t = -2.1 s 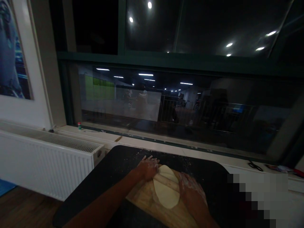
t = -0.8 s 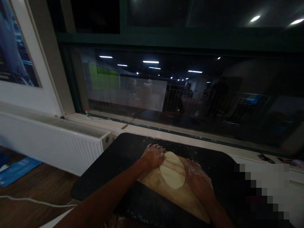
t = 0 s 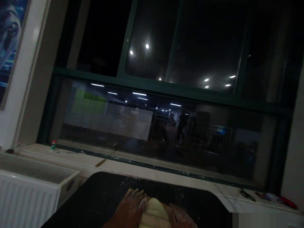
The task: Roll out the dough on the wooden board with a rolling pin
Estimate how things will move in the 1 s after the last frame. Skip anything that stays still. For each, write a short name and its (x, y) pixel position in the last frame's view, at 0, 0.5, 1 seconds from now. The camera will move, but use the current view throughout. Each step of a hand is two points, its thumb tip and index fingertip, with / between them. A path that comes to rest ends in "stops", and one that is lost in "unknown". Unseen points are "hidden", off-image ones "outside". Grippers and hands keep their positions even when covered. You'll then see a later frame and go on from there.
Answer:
wooden rolling pin: (155, 221) outside (156, 207)
left hand: (141, 210)/(148, 201) (141, 225)/(148, 210) (144, 202)/(149, 194)

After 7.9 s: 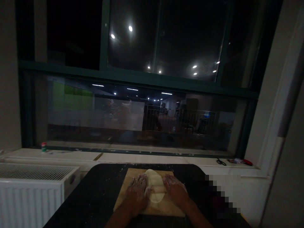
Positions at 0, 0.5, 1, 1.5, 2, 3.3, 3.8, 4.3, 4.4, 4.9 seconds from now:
wooden rolling pin: (157, 189) (155, 179) (156, 179) (155, 185) (155, 193) (155, 180) (156, 188) (152, 176) (152, 176) (158, 182)
right hand: (166, 182)/(163, 179) (162, 161)/(164, 166) (165, 171)/(162, 167) (167, 183)/(164, 177) (169, 197)/(166, 190) unknown

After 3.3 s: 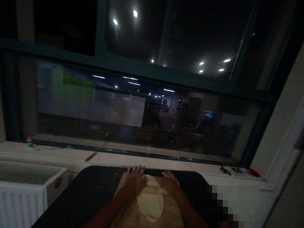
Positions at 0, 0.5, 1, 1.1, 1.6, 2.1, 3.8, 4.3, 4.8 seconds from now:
wooden rolling pin: (153, 190) (153, 202) (150, 185) (150, 185) (156, 195) (152, 189) (153, 193) (154, 218) (155, 197)
left hand: (143, 176)/(145, 168) (142, 197)/(144, 184) (138, 184)/(142, 179) (140, 182)/(142, 178) (144, 199)/(147, 186) (143, 186)/(145, 178) (141, 188)/(143, 176) (134, 221)/(145, 205) (143, 188)/(146, 177)

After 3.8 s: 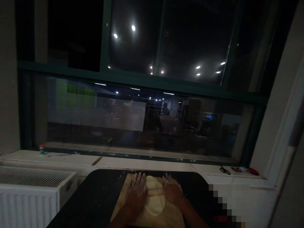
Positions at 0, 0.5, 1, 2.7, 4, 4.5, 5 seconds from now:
wooden rolling pin: (154, 192) (156, 212) (157, 195) (153, 184) (153, 181) (152, 180) (158, 188)
left hand: (143, 187)/(145, 177) (138, 215)/(147, 200) (146, 187)/(148, 177) unknown
right hand: (165, 187)/(163, 180) (168, 226)/(166, 208) (167, 186)/(165, 180) (156, 172)/(154, 173) (157, 164)/(157, 168) (157, 170)/(154, 170) (166, 182)/(163, 178)

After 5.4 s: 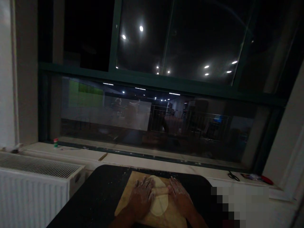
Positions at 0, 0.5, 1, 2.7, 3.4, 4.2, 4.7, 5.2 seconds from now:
wooden rolling pin: (161, 191) (159, 180) (157, 179) (158, 185) (158, 214) (157, 186) (164, 202) (156, 184)
left hand: (153, 192)/(155, 181) (151, 171)/(150, 173) (148, 170)/(149, 170) (149, 177)/(151, 170) (142, 222)/(149, 203) (145, 185)/(148, 181) (154, 218)/(160, 199) (144, 182)/(149, 177)

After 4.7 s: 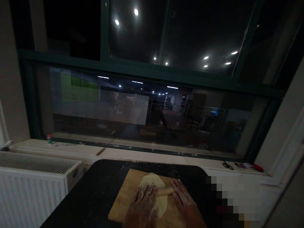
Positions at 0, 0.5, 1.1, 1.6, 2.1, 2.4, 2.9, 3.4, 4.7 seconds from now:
wooden rolling pin: (162, 192) (155, 176) (160, 186) (160, 187) (159, 180) (160, 190) (155, 183) (153, 176) (156, 182)
left hand: (153, 207)/(158, 190) (142, 174)/(147, 170) (149, 191)/(153, 181) (151, 184)/(154, 175) (149, 173)/(150, 166) (149, 190)/(153, 181) (143, 184)/(146, 179) (143, 179)/(145, 173) (145, 187)/(147, 179)
right hand: (174, 194)/(171, 182) (160, 160)/(160, 164) (170, 183)/(166, 180) (171, 177)/(169, 177) (169, 175)/(166, 173) (173, 193)/(170, 187) (166, 168)/(165, 168) (164, 171)/(160, 166) (166, 173)/(162, 174)

